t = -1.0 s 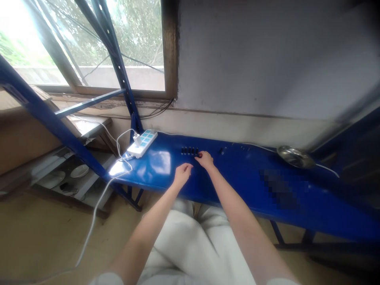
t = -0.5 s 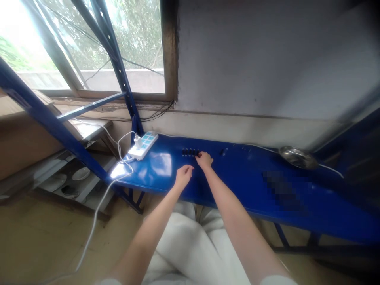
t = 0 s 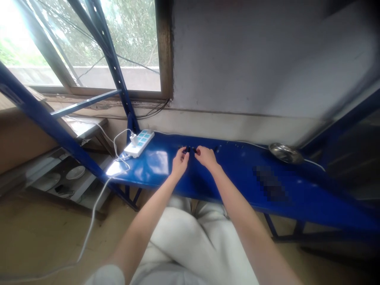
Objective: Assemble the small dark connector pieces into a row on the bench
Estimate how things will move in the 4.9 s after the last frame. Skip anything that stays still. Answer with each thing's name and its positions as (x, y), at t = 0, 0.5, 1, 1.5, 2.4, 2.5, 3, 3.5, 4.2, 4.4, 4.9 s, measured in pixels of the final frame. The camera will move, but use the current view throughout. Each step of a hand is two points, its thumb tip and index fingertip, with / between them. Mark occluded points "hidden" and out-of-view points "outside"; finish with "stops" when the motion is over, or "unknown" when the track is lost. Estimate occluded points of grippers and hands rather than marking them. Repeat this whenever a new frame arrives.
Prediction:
small dark connector piece: (194, 150) (206, 149) (209, 152) (205, 150) (203, 154) (201, 156) (202, 152) (203, 150) (218, 151) stops
left hand: (188, 154)/(187, 149) (199, 143)/(200, 143) (201, 144)/(200, 145) (196, 142)/(195, 153) (198, 145)/(196, 149) (198, 144)/(197, 149) (198, 146)/(199, 148) (195, 146)/(198, 146) (184, 160)/(187, 161) stops
right hand: (197, 153)/(197, 154) (207, 148)/(205, 147) (209, 145)/(208, 147) (207, 148)/(207, 149) (204, 150)/(203, 150) (201, 152)/(200, 152) (198, 153)/(199, 155) (197, 151)/(199, 153) (216, 153)/(216, 154) stops

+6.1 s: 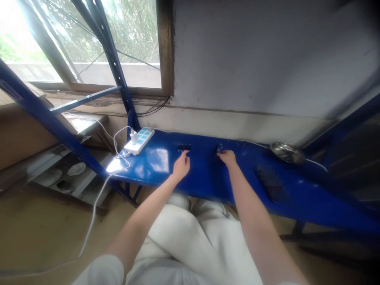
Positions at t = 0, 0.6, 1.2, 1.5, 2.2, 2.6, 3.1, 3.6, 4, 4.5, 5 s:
small dark connector piece: (189, 147) (188, 146) (188, 146) (189, 145) (206, 140) (205, 137) (203, 138) (204, 140) (210, 141) (202, 147) (216, 152)
left hand: (188, 158)/(188, 151) (191, 155)/(190, 143) (188, 152)/(190, 143) (189, 151)/(191, 146) (204, 138)/(203, 139) (201, 132)/(198, 143) (200, 132)/(196, 143) (201, 134)/(198, 143) (200, 139)/(195, 142) (202, 143)/(200, 146) (188, 156)/(188, 159)
right hand: (218, 153)/(220, 153) (209, 155)/(209, 154) (207, 155)/(206, 153) (206, 156)/(205, 154) (215, 136)/(213, 149) (212, 134)/(211, 145) (208, 140)/(208, 142) (207, 144)/(206, 145) (212, 143)/(212, 144) (199, 149)/(201, 152) (212, 155)/(214, 157)

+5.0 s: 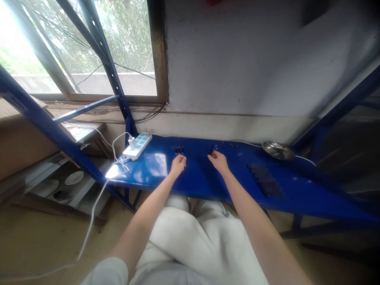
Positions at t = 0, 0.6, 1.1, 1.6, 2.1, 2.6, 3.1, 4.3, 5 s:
small dark connector piece: (183, 150) (183, 150) (183, 150) (183, 150) (183, 150) (183, 150) (183, 150) (183, 148) (191, 153)
left hand: (186, 158)/(186, 161) (184, 162)/(185, 164) (184, 162)/(186, 164) (184, 162)/(186, 164) (184, 162)/(185, 164) (184, 162)/(186, 164) (185, 163)/(187, 165) (188, 153)/(183, 144) (188, 151)/(190, 150)
right hand: (208, 155)/(210, 158) (212, 156)/(212, 157) (211, 155)/(212, 156) (214, 157)/(213, 157) (214, 156)/(215, 157) (216, 157)/(218, 156) (217, 159)/(216, 159) (213, 160)/(212, 161) (213, 160)/(212, 160)

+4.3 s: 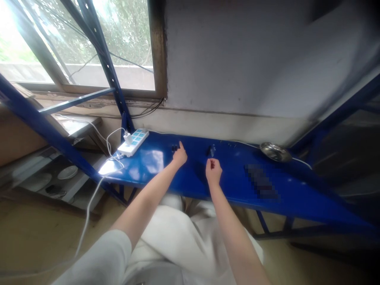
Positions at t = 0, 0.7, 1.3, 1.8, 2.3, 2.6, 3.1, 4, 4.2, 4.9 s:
small dark connector piece: (179, 146) (187, 152) (186, 149) (185, 149) (190, 150) (195, 149) (191, 154) (196, 158) (208, 159) (210, 156)
left hand: (185, 151)/(179, 142) (185, 149)/(186, 149) (189, 147)/(190, 147) (187, 150)/(188, 148) (185, 146)/(185, 150) (186, 148)/(185, 152) (191, 150)/(190, 153) (192, 156)/(195, 153) (180, 155)/(183, 155) (175, 160)/(178, 161)
right hand: (209, 160)/(208, 161) (209, 160)/(208, 160) (198, 147)/(198, 158) (196, 149)/(196, 158) (197, 150)/(196, 157) (201, 151)/(200, 156) (192, 154)/(192, 158) (192, 160)/(193, 163) (203, 160)/(204, 159) (207, 158)/(208, 158)

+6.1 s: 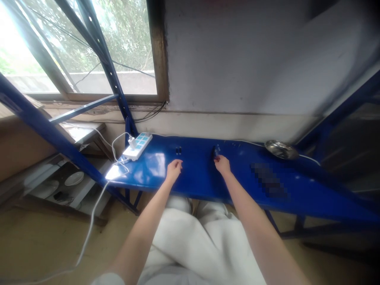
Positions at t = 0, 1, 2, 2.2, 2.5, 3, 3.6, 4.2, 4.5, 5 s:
small dark connector piece: (180, 150) (180, 150) (180, 150) (180, 150) (180, 150) (181, 148) (181, 149) (194, 153) (200, 150) (196, 149)
left hand: (180, 162)/(183, 163) (180, 163)/(183, 163) (180, 161)/(182, 162) (180, 161)/(182, 161) (180, 159)/(181, 159) (183, 151)/(181, 144) (182, 154)/(181, 148) (194, 151)/(195, 152) (196, 149)/(197, 148) (192, 149)/(193, 150)
right hand: (216, 160)/(215, 159) (215, 160)/(217, 159) (208, 160)/(210, 162) (206, 160)/(208, 163) (206, 161)/(206, 162) (206, 162)/(206, 162) (206, 161)/(206, 162) (206, 161)/(205, 161) (209, 152)/(204, 159) (202, 147)/(202, 158)

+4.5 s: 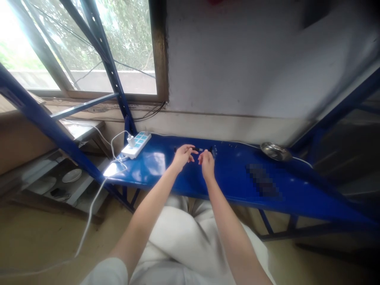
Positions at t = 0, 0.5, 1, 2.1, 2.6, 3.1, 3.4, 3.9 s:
small dark connector piece: (197, 150) (193, 148) (190, 147) (212, 161) stops
left hand: (193, 148)/(194, 148) (189, 148)/(190, 149) (185, 145)/(187, 150) (210, 161)/(208, 160) (209, 161)/(209, 162) (209, 162)/(208, 165) (210, 161)/(209, 164) (199, 152)/(199, 150)
right hand: (206, 151)/(201, 158) (198, 146)/(198, 157) (195, 149)/(195, 151) (219, 162)/(220, 163) (214, 163)/(215, 164) (214, 163)/(215, 164) (214, 164)/(215, 164) (218, 164)/(220, 164)

